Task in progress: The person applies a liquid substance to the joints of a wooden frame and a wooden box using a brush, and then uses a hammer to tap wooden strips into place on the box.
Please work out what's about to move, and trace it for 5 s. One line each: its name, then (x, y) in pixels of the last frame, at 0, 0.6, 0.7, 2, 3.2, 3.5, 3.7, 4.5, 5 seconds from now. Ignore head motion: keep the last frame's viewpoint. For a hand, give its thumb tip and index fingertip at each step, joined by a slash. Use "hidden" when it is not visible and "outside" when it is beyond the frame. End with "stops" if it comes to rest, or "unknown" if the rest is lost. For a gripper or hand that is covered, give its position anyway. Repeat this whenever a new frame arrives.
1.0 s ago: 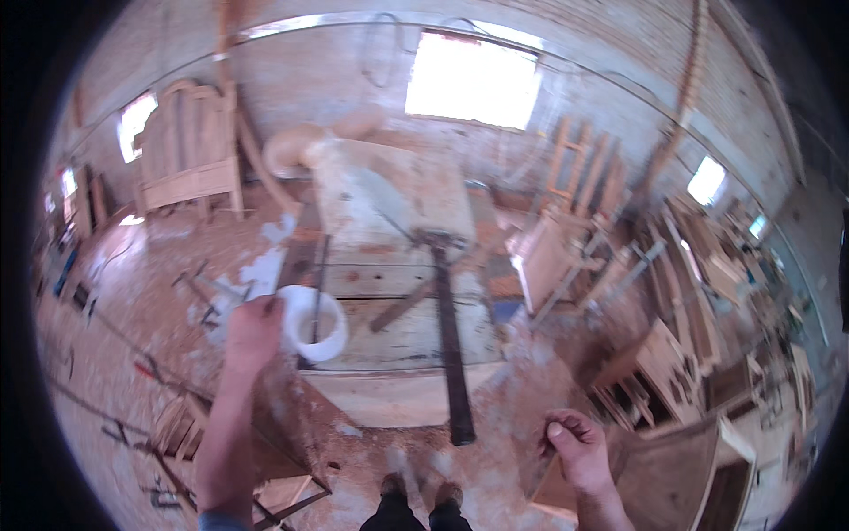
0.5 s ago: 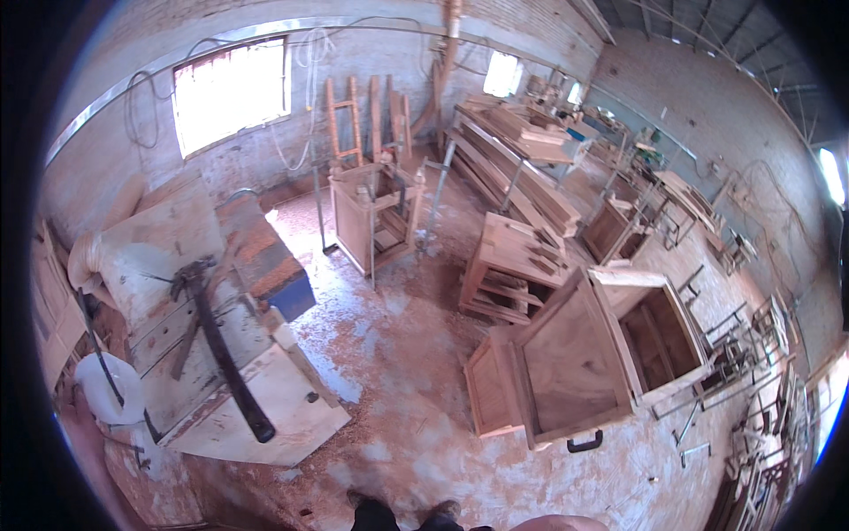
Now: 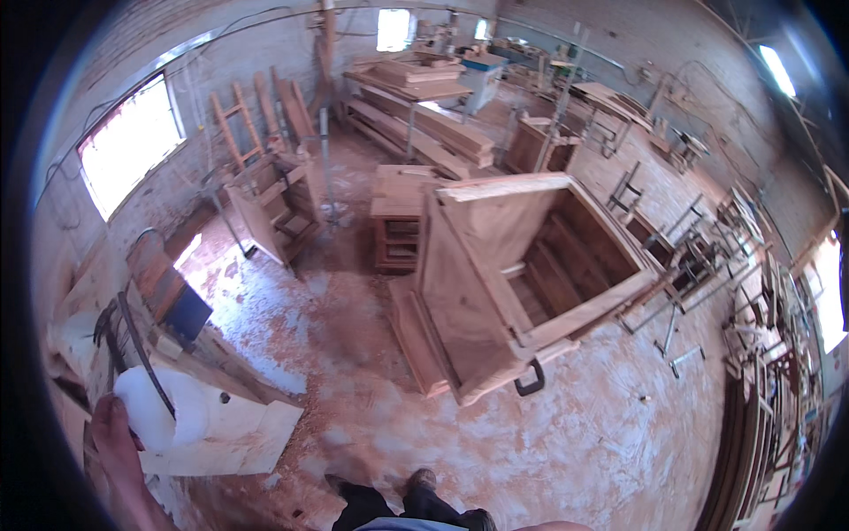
white plastic glue cup with dark brush: (157, 410) (337, 383) (360, 385) (729, 514) hidden hidden hidden hidden hidden
left hand: (112, 399)/(120, 394) (288, 343)/(291, 332) (314, 347)/(315, 335) (737, 500)/(737, 499) unknown
right hand: outside (567, 518)/(576, 511) (577, 527)/(587, 521) outside unknown

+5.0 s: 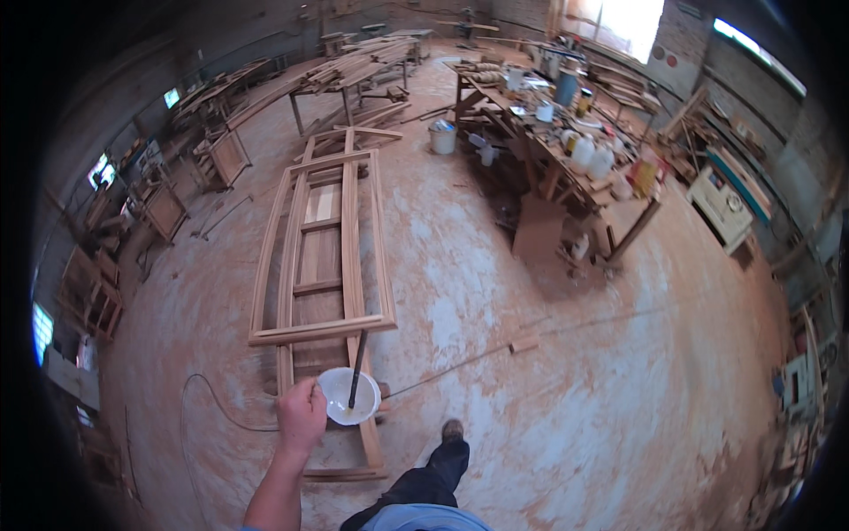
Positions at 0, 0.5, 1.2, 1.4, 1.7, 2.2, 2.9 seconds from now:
white plastic glue cup with dark brush: (348, 396) (396, 272) (372, 171) (377, 141) (382, 115) (376, 96) (377, 81)
cigarette: hidden hidden (529, 207) (517, 185) (505, 170) (465, 112) (458, 60)
left hand: (316, 389)/(318, 384) (373, 270)/(372, 267) (355, 168)/(353, 170) (363, 138)/(361, 141) (371, 111)/(369, 113) (369, 91)/(365, 96) (370, 78)/(366, 80)
right hand: outside (597, 425)/(593, 425) (532, 208)/(532, 209) (518, 184)/(519, 188) (507, 170)/(508, 170) (467, 112)/(467, 113) (458, 59)/(458, 61)

